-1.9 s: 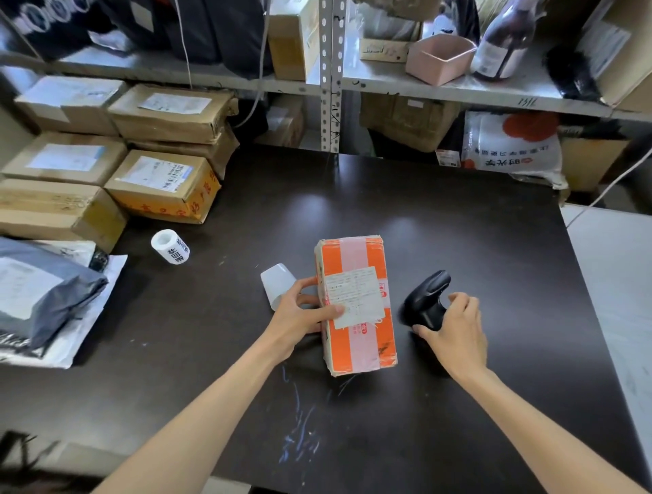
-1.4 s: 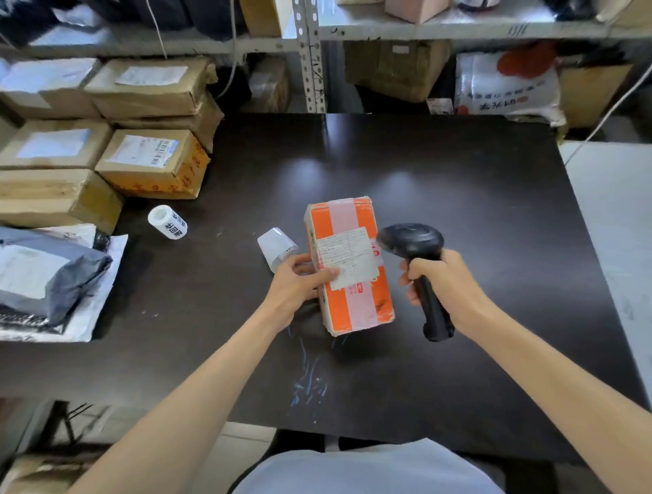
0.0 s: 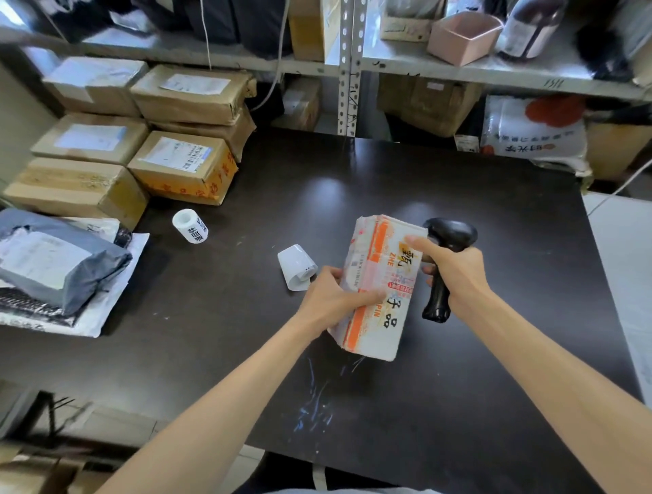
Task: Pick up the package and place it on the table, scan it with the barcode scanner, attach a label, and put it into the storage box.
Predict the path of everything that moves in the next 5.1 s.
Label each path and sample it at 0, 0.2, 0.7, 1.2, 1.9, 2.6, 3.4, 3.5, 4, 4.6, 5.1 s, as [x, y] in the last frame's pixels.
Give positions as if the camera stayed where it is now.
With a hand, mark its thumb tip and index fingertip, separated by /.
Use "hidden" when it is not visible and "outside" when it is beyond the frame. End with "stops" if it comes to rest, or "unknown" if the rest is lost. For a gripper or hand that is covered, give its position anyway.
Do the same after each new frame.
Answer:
orange and white box: [379, 286] [380, 276] [397, 268] [407, 301] [382, 269] [387, 276] [386, 280] [385, 285] [370, 293] stops
black barcode scanner: [445, 260] [457, 259] [463, 270] [474, 243] [462, 244] [468, 293] [474, 287] [478, 281] [451, 271] [414, 245] [414, 245]
white label backing strip: [296, 267] [296, 267] [296, 267] [296, 267] [296, 267] [296, 267] [296, 267] [296, 267] [309, 263] [324, 238] [307, 295]
left hand: [383, 287]/[353, 274] [390, 296]/[347, 260] [388, 302]/[365, 239] [384, 284]/[381, 263] [373, 276]/[357, 260] [377, 280]/[359, 263] [376, 283]/[361, 273] [378, 286]/[364, 283] [319, 276]/[294, 238] [337, 262]/[321, 226] [326, 295]/[316, 262]
right hand: [408, 239]/[420, 246] [422, 222]/[434, 241] [423, 252]/[432, 258] [438, 264]/[440, 251] [440, 239]/[440, 239] [422, 290]/[418, 280] [427, 284]/[425, 281] [440, 279]/[443, 285] [432, 288]/[459, 281] [346, 232]/[340, 243] [350, 259]/[349, 251]

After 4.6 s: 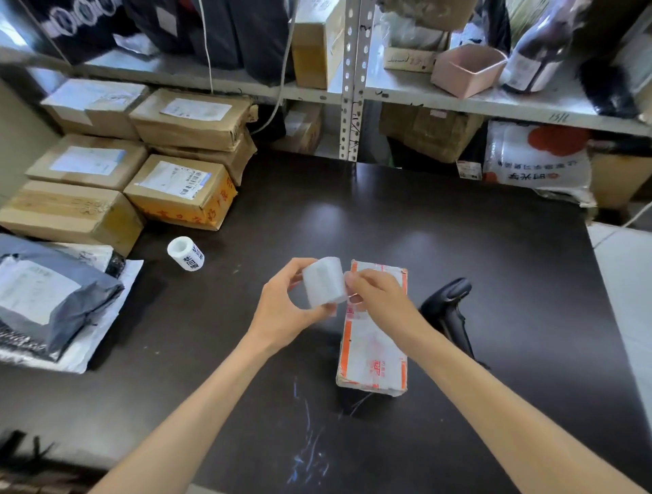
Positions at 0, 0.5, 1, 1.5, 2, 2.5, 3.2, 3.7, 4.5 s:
white label backing strip: [324, 282] [303, 339] [305, 302] [326, 303] [323, 286] [336, 291] [319, 321] [333, 303] [331, 315]
white printed label sticker: hidden hidden hidden hidden hidden [378, 265] [356, 285] [349, 277] [343, 284]
left hand: [337, 303]/[321, 265] [325, 337]/[315, 298] [327, 325]/[322, 282] [342, 285]/[335, 277] [325, 266]/[339, 259] [318, 292]/[319, 291] [349, 279]/[351, 271] [351, 271]/[341, 273] [344, 296]/[340, 289]
right hand: [347, 273]/[340, 283] [350, 300]/[350, 292] [323, 296]/[330, 289] [338, 283]/[345, 275] [346, 268]/[348, 253] [345, 285]/[359, 254] [346, 285]/[375, 263] [327, 289]/[333, 271] [338, 277]/[341, 287]

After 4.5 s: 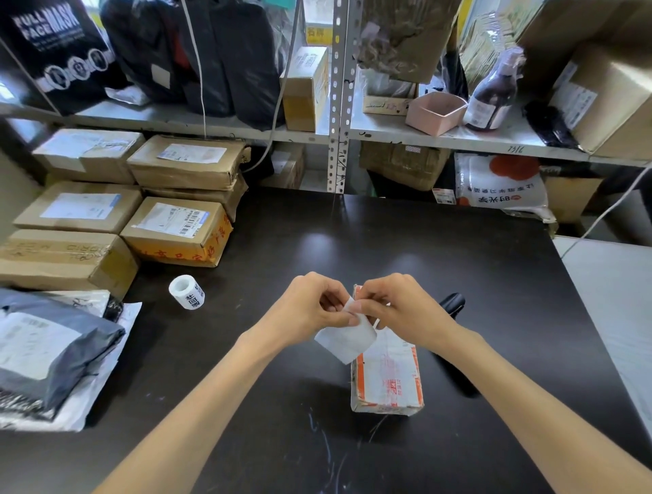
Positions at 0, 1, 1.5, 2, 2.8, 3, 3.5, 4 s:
orange and white box: [386, 362] [386, 362] [386, 362] [386, 362] [390, 353] [409, 351] outside outside
white label backing strip: [346, 338] [310, 332] [315, 352] stops
white printed label sticker: [357, 307] [388, 281] [359, 299] [375, 327] [385, 364] [402, 362] outside outside
left hand: [360, 318]/[354, 312] [314, 326]/[301, 318] [355, 296]/[358, 301] [363, 322]/[364, 323] [378, 362]/[366, 343] [395, 355]/[381, 326] outside outside
right hand: [352, 300]/[355, 310] [396, 270]/[397, 284] [361, 320]/[367, 309] [383, 322]/[397, 308] [393, 361]/[397, 345] [410, 361]/[419, 336] outside outside

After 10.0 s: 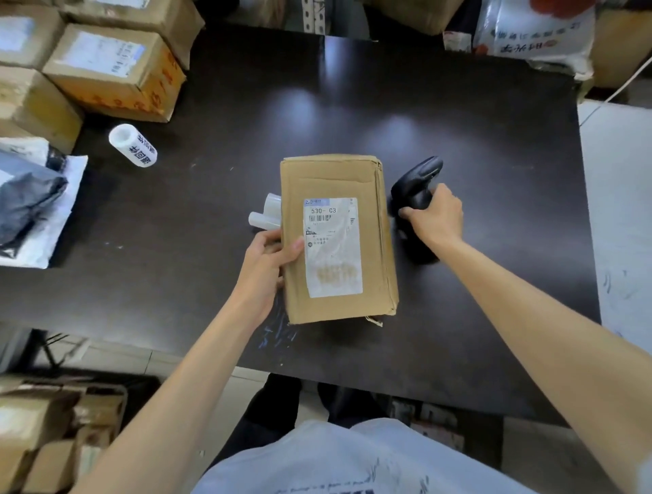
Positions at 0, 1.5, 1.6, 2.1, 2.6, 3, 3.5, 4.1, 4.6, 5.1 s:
black barcode scanner: [416, 202] [415, 268] [416, 267] [444, 206] [451, 219] stops
white label backing strip: [267, 213] [267, 213] [267, 213] [299, 208] [305, 184] [299, 196] [298, 176] [271, 200] [279, 221] [285, 228]
flat brown cardboard box: [337, 239] [363, 242] stops
white printed label sticker: hidden hidden hidden hidden hidden hidden [278, 176] [269, 189] [264, 166] [268, 189]
left hand: [300, 239]/[292, 231] [340, 240]/[324, 226] [339, 238]/[323, 226] [308, 205]/[271, 181] [324, 202]/[301, 150] [291, 225]/[280, 166] [253, 203]/[253, 163] [241, 218]/[249, 158] [261, 183]/[260, 185] [268, 193]/[276, 191]
right hand: [402, 208]/[427, 201] [373, 251]/[376, 256] [376, 249]/[379, 256] [423, 208]/[450, 205] [380, 169]/[397, 141] [299, 187]/[301, 171] [343, 165]/[339, 141] [254, 194]/[246, 176] [264, 163]/[291, 150] [266, 184]/[270, 185]

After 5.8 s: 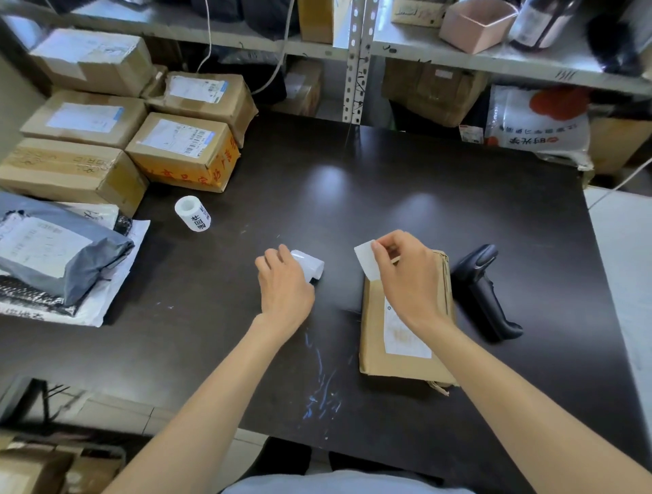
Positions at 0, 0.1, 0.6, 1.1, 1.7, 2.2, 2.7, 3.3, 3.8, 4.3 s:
white label backing strip: [308, 266] [313, 268] [294, 275] [294, 275] [294, 275] [294, 275] hidden hidden hidden hidden
flat brown cardboard box: [406, 321] [406, 321] [406, 321] [406, 321] [411, 309] [528, 471] outside outside outside outside
white printed label sticker: [367, 260] [364, 263] [367, 271] [408, 323] [407, 327] [496, 481] outside outside outside outside
left hand: [304, 277]/[283, 248] [320, 266]/[311, 248] [354, 268]/[360, 276] [398, 315]/[391, 326] [403, 321]/[365, 290] [496, 473]/[493, 410] outside outside outside outside
right hand: [380, 240]/[379, 250] [374, 245]/[375, 256] [368, 287]/[376, 276] [416, 320]/[431, 311] [415, 323]/[454, 309] [509, 487]/outside outside outside outside outside

